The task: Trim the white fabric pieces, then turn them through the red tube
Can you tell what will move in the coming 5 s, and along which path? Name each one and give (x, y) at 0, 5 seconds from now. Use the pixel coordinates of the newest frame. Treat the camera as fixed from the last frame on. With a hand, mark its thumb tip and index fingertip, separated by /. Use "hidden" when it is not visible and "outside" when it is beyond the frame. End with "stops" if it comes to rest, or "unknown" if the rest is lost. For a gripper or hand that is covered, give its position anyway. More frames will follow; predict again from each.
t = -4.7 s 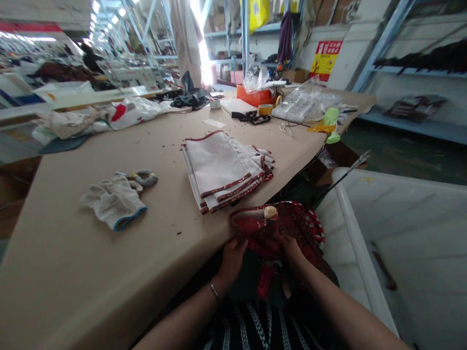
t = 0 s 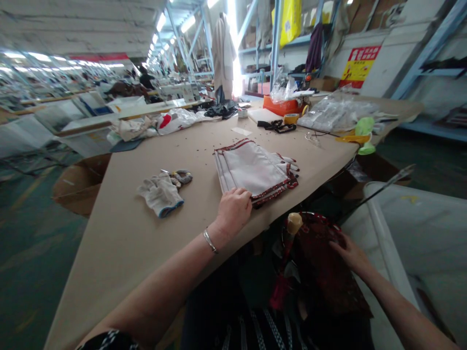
white-lined red patterned fabric piece: (325, 261) (352, 265)
white-lined red patterned fabric piece: (252, 168) (308, 226)
left hand: (249, 199)/(251, 201) (297, 231)/(292, 209)

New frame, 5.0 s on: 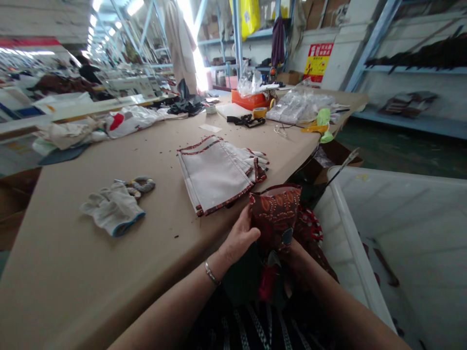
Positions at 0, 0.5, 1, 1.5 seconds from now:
white-lined red patterned fabric piece: (275, 220) (254, 198) (307, 227) (280, 268)
left hand: (265, 226)/(261, 205) (249, 214)/(250, 208) (211, 219)/(216, 211) (211, 210)/(214, 206)

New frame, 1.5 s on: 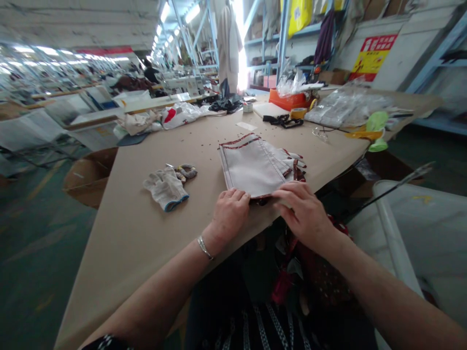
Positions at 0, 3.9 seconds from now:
left hand: (247, 201)/(250, 198) (251, 192)/(253, 194)

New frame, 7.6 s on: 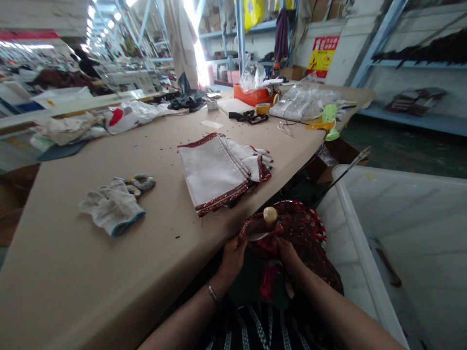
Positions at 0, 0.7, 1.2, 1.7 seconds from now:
white-lined red patterned fabric piece: (263, 236) (274, 249) (289, 266) (289, 266)
left hand: (249, 234)/(253, 237) (198, 211)/(201, 204) (208, 208)/(210, 207) (199, 203)/(207, 207)

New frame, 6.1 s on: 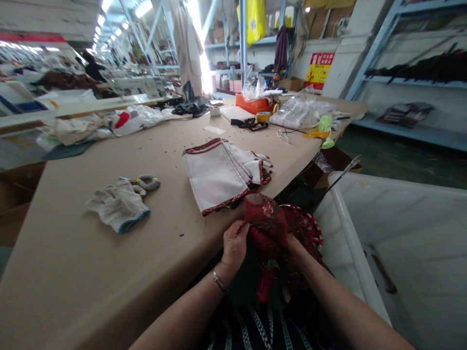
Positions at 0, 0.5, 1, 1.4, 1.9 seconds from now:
white-lined red patterned fabric piece: (266, 224) (268, 210) (304, 239) (286, 269) (286, 269)
white-lined red patterned fabric piece: (215, 176) (215, 176) (215, 176) (211, 173) (239, 195)
left hand: (250, 228)/(251, 232) (252, 223)/(255, 222) (206, 216)/(210, 207) (206, 200)/(212, 200) (215, 219)/(214, 221)

